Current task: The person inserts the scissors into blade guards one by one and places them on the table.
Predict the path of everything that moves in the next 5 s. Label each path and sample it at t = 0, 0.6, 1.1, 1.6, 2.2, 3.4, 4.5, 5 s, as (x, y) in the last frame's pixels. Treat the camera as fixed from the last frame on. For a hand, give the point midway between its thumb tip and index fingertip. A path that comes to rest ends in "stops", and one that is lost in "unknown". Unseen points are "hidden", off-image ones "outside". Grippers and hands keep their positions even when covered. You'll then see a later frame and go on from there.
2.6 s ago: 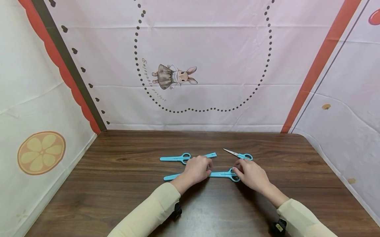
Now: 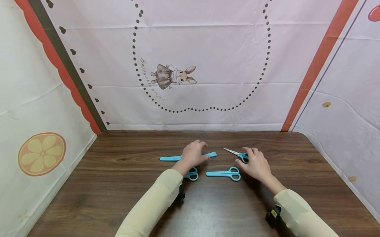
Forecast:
right hand: (238, 155) (242, 154) (243, 155) (244, 157) (244, 157) stops

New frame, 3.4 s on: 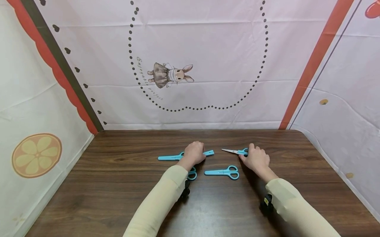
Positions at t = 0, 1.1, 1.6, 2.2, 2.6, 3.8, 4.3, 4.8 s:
light blue scissors: (239, 152) (240, 152) (239, 152) (234, 153) (229, 155) (218, 159) (214, 160) (211, 161)
light blue blade guard: (208, 153) (207, 150) (206, 151) (201, 154) (196, 154) (188, 161) stops
left hand: (201, 155) (202, 151) (201, 152) (196, 155) (192, 156) (184, 162) stops
right hand: (244, 153) (245, 155) (244, 153) (240, 153) (233, 155) (221, 159) (218, 160) (214, 161)

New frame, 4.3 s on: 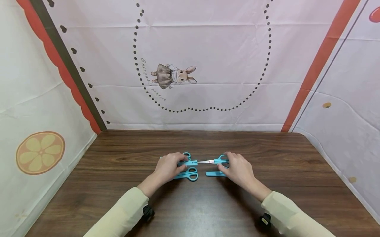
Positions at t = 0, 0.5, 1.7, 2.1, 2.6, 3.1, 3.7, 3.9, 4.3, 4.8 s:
light blue scissors: (216, 161) (213, 162) (209, 163) (210, 163) (210, 161) stops
light blue blade guard: (190, 163) (191, 163) (194, 164) (195, 164) (195, 163) (196, 163) stops
left hand: (185, 164) (186, 164) (188, 165) (190, 165) (190, 164) (191, 164) (192, 165) stops
right hand: (220, 161) (216, 162) (212, 163) stops

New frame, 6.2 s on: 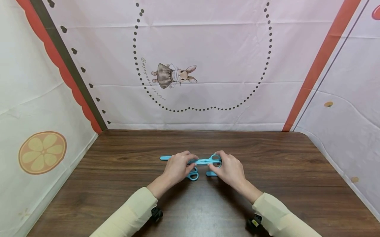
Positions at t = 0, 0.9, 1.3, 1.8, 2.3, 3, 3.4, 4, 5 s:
light blue scissors: (208, 161) (208, 162) (210, 163) (212, 163) (214, 161) (217, 158) (219, 158) (221, 157) (222, 157)
light blue blade guard: (200, 162) (200, 163) (202, 163) (203, 165) (205, 161) (207, 159) (209, 158) (211, 157) (213, 157)
left hand: (195, 162) (195, 163) (196, 165) (196, 166) (197, 164) (200, 161) (202, 160) (205, 158) (206, 158)
right hand: (210, 161) (210, 162) (211, 163) (213, 163) (215, 161) (218, 158) (220, 157) (223, 156) (224, 156)

